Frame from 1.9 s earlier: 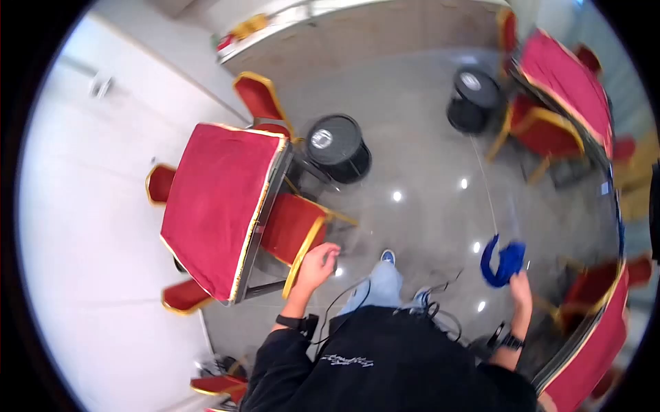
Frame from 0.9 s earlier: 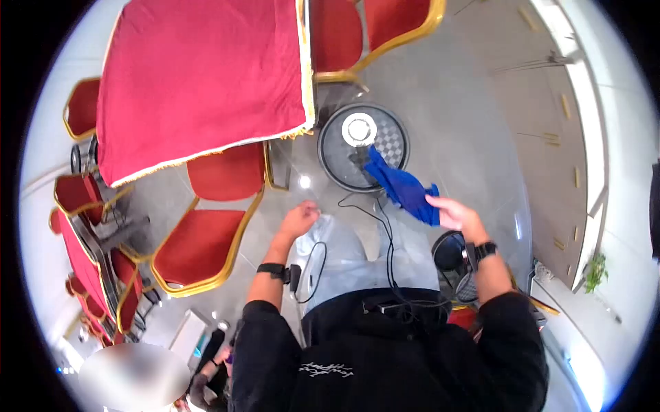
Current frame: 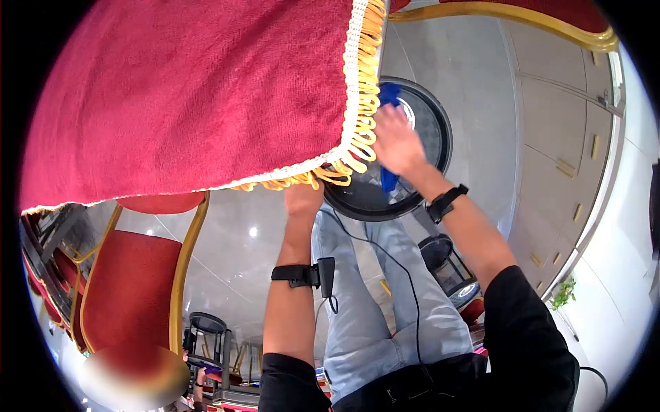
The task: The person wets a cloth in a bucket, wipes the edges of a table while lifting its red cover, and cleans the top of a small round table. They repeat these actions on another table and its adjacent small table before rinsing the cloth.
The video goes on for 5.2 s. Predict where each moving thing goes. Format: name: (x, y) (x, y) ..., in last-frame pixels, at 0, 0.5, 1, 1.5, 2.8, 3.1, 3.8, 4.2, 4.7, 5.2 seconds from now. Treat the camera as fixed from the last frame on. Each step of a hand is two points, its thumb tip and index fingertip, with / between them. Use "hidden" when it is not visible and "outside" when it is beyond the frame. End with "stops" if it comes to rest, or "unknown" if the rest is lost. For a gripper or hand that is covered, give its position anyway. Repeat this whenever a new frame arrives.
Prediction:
blue cleaning cloth: (390, 134) (405, 191) (443, 237) (490, 225) hidden hidden hidden hidden hidden outside
small round black table: (390, 152) (385, 156) (398, 160) (345, 205) (355, 214) stops
red table cover with gold fringe: (196, 103) (196, 103) (196, 103) (196, 103) outside hidden hidden hidden hidden outside
left hand: (316, 164)/(308, 166) (315, 164)/(307, 167) (353, 189)/(325, 169) (322, 250)/(298, 245) outside unknown
right hand: (369, 137)/(368, 117) (388, 215)/(399, 195) (455, 225)/(437, 221) (513, 214)/(488, 209) unknown

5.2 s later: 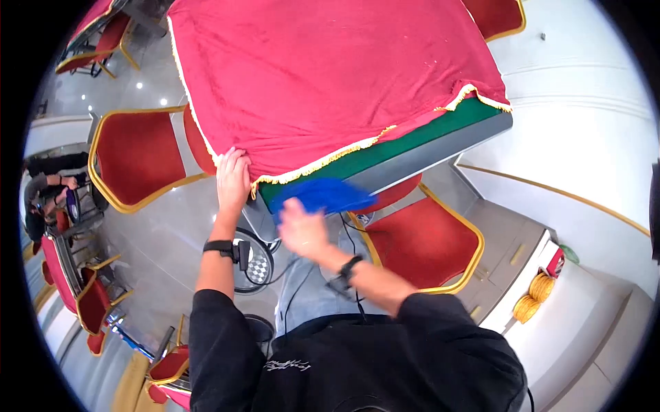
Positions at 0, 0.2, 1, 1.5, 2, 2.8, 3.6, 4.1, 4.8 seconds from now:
blue cleaning cloth: (322, 196) (297, 208) (406, 185) (388, 196) (420, 182) hidden (384, 197) (313, 227) (365, 209)
red table cover with gold fringe: (330, 82) (324, 84) (322, 92) (298, 72) (319, 56) (320, 70) (313, 99) (310, 101) (297, 72)
right hand: (288, 223)/(293, 207) (287, 232)/(282, 212) (404, 168)/(387, 159) (377, 197)/(381, 189) (410, 179)/(414, 182) (435, 167)/(440, 165) (375, 197)/(375, 181) (326, 215)/(303, 206) (362, 203)/(357, 203)

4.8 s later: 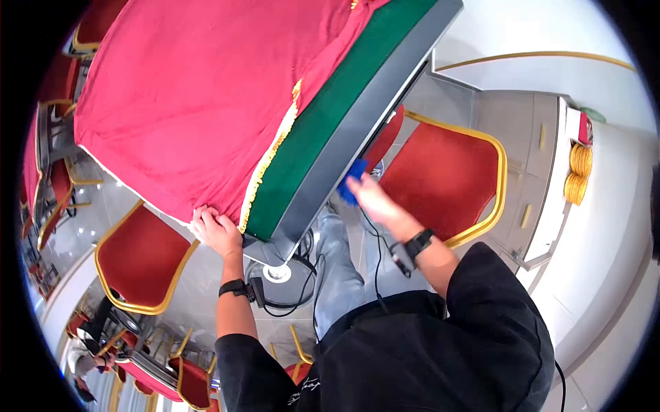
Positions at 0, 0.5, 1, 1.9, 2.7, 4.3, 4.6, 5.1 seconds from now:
blue cleaning cloth: (353, 181) (368, 149) (364, 157) (408, 95) (355, 184) (329, 248) (370, 316) (437, 236)
red table cover with gold fringe: (201, 103) (210, 87) (207, 83) (207, 78) (202, 89) (207, 41) stops
left hand: (218, 219)/(216, 217) (219, 220)/(216, 218) (218, 219)/(215, 217) (219, 220)/(216, 219) (221, 220)/(212, 217) (376, 368)/(369, 362) (380, 373)/(372, 369) (379, 348)/(373, 344)
right hand: (346, 178)/(342, 178) (379, 144)/(358, 142) (366, 143)/(348, 142) (408, 96)/(396, 88) (365, 140)/(353, 139) (342, 214)/(326, 215) (396, 287)/(370, 290) (469, 226)/(457, 210)

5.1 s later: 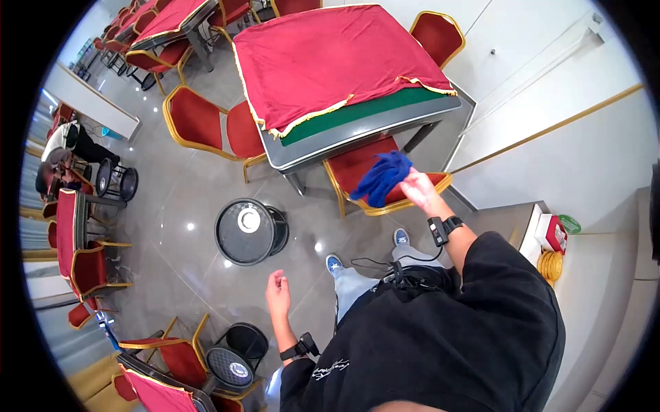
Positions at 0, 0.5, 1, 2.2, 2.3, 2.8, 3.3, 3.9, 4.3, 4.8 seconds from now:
blue cleaning cloth: (382, 177) (458, 120) (382, 143) (457, 84) (462, 93) (455, 136) (458, 127) (462, 117) (465, 93) (453, 90)
red table cover with gold fringe: (330, 64) (330, 64) (330, 64) (359, 68) (363, 69) (361, 67) (361, 67) (361, 67) (364, 67) (344, 68)
left hand: (284, 280)/(282, 273) (363, 240)/(357, 235) (349, 175)/(343, 171) (300, 124)/(300, 124) (299, 133)/(298, 132) (322, 136)/(319, 134) (582, 71)/(586, 53) (501, 61)/(500, 54) (464, 90)/(460, 80) (434, 79)/(430, 71)
right hand: (405, 178)/(399, 162) (468, 114)/(450, 116) (419, 126)/(398, 128) (458, 89)/(458, 86) (463, 99)/(464, 94) (464, 127)/(462, 128) (461, 129)/(462, 133) (466, 102)/(462, 104) (469, 89)/(461, 89) (464, 98)/(459, 94)

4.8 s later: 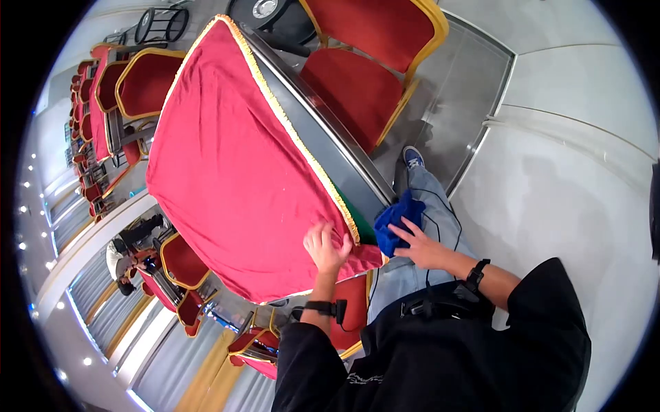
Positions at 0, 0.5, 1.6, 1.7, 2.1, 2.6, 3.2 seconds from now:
blue cleaning cloth: (397, 221) (341, 172) (347, 129) (318, 94) (235, 14) (251, 20) (405, 196)
red table cover with gold fringe: (247, 180) (235, 177) (221, 173) (215, 165) (220, 160) (215, 161) (215, 170)
left hand: (345, 235)/(334, 222) (303, 193)/(281, 181) (291, 176)/(270, 168) (278, 149)/(254, 142) (277, 135)/(258, 124) stops
right hand: (407, 253)/(396, 251) (340, 207)/(338, 194) (336, 152)/(342, 127) (307, 114)/(315, 95) (235, 17)/(233, 19) (233, 29)/(251, 32) (395, 190)/(394, 203)

